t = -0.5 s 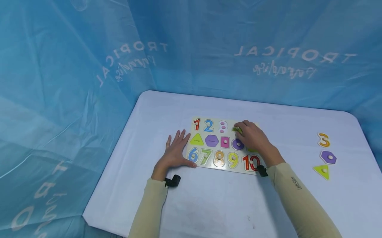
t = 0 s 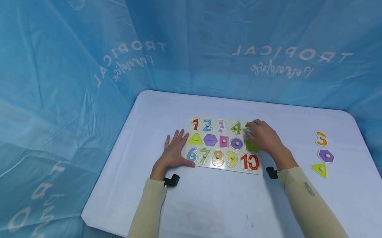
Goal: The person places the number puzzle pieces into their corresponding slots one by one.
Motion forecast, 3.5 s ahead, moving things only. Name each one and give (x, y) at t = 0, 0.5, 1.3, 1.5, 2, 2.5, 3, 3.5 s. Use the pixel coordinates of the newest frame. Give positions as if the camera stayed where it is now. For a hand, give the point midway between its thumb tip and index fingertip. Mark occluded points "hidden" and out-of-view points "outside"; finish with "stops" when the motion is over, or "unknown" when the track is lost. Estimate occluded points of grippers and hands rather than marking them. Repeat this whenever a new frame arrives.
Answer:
purple hexagon puzzle piece: (326, 156) (326, 156) (326, 156) (326, 156) (326, 156) (324, 154) (321, 154) (308, 148)
right hand: (247, 130) (263, 133) (299, 142) (309, 147) (323, 155) (325, 158) (323, 157) (308, 150)

